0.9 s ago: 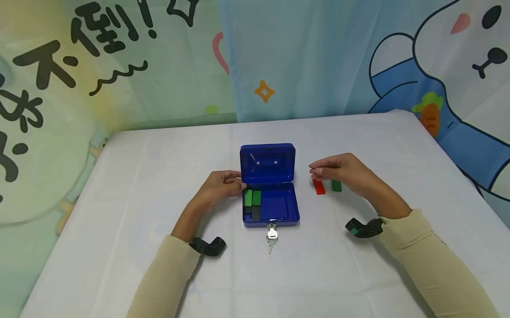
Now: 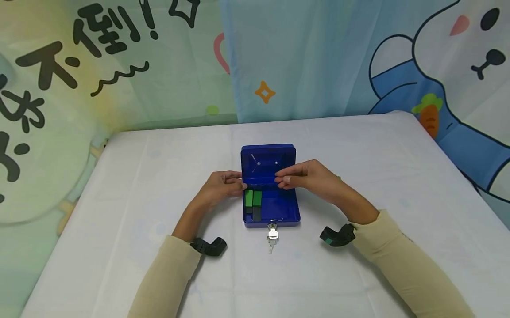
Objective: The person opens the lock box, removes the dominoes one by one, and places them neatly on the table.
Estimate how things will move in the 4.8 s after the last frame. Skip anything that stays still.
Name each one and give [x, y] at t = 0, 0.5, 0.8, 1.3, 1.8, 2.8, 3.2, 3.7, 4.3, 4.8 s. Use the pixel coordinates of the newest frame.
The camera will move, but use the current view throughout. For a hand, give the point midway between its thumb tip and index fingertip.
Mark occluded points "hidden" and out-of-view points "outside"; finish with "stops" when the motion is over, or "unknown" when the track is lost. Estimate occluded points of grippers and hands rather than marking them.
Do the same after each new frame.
green domino: [257, 198] [257, 198] [257, 199] [257, 204] [256, 209] [256, 212] [254, 213] [253, 212] [256, 211] [264, 206]
right hand: [290, 177] [275, 186] [270, 190] [268, 195] [271, 186] [264, 199] [261, 203] [260, 208] [262, 200] [273, 193]

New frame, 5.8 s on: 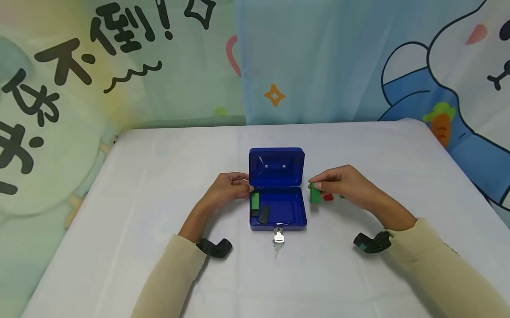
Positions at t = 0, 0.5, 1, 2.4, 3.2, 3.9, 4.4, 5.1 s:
green domino: [315, 193] [344, 191] [359, 187] [363, 189] stops
right hand: [320, 183] [347, 181] [362, 178] [364, 180] [363, 167] [339, 168] [320, 173] [299, 187]

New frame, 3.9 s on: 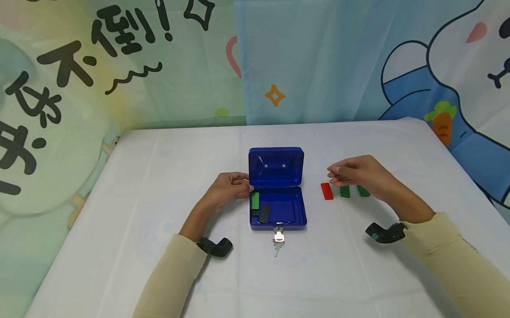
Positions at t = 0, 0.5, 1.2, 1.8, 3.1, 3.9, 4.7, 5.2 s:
black domino: [265, 214] [265, 214] [265, 214] [265, 214] [265, 214] [262, 214] [266, 213] [283, 204]
right hand: [339, 168] [320, 173] [299, 187] [285, 196] [273, 203] [268, 210] [273, 204] [291, 194]

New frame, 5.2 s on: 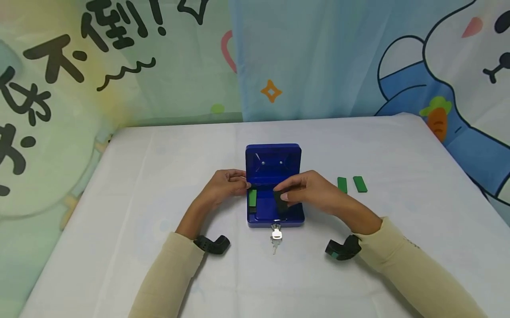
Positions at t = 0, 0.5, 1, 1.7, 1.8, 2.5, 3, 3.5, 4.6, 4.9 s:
black domino: [280, 201] [315, 187] [338, 177] [370, 173] [372, 175] [375, 180] stops
right hand: [288, 192] [322, 178] [345, 168] [374, 165] [376, 166] [380, 174] [378, 174] [385, 165] [357, 164] [351, 166]

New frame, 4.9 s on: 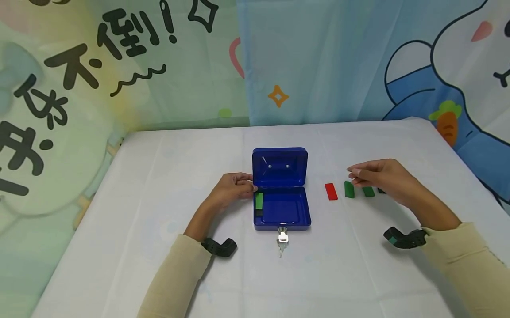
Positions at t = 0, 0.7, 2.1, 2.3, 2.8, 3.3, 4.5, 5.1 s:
light green domino: [259, 201] [259, 201] [259, 201] [258, 203] [258, 210] [259, 202] [293, 192] [329, 181]
right hand: [358, 170] [338, 173] [277, 193] [273, 194] [268, 202] [269, 195] [301, 183] [337, 173]

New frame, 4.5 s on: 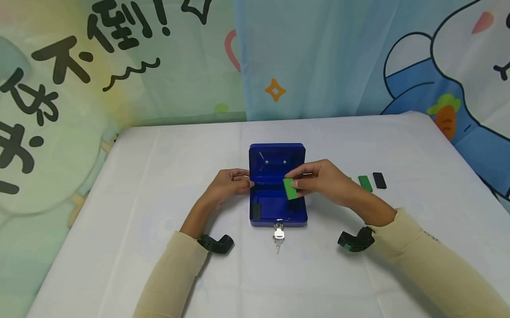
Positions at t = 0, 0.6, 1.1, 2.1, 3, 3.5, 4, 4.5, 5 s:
light green domino: [291, 188] [327, 178] [355, 172] [394, 179] [395, 183] stops
right hand: [299, 180] [335, 169] [361, 163] [395, 170] [400, 174] [401, 175] [397, 159] [361, 156] [320, 172]

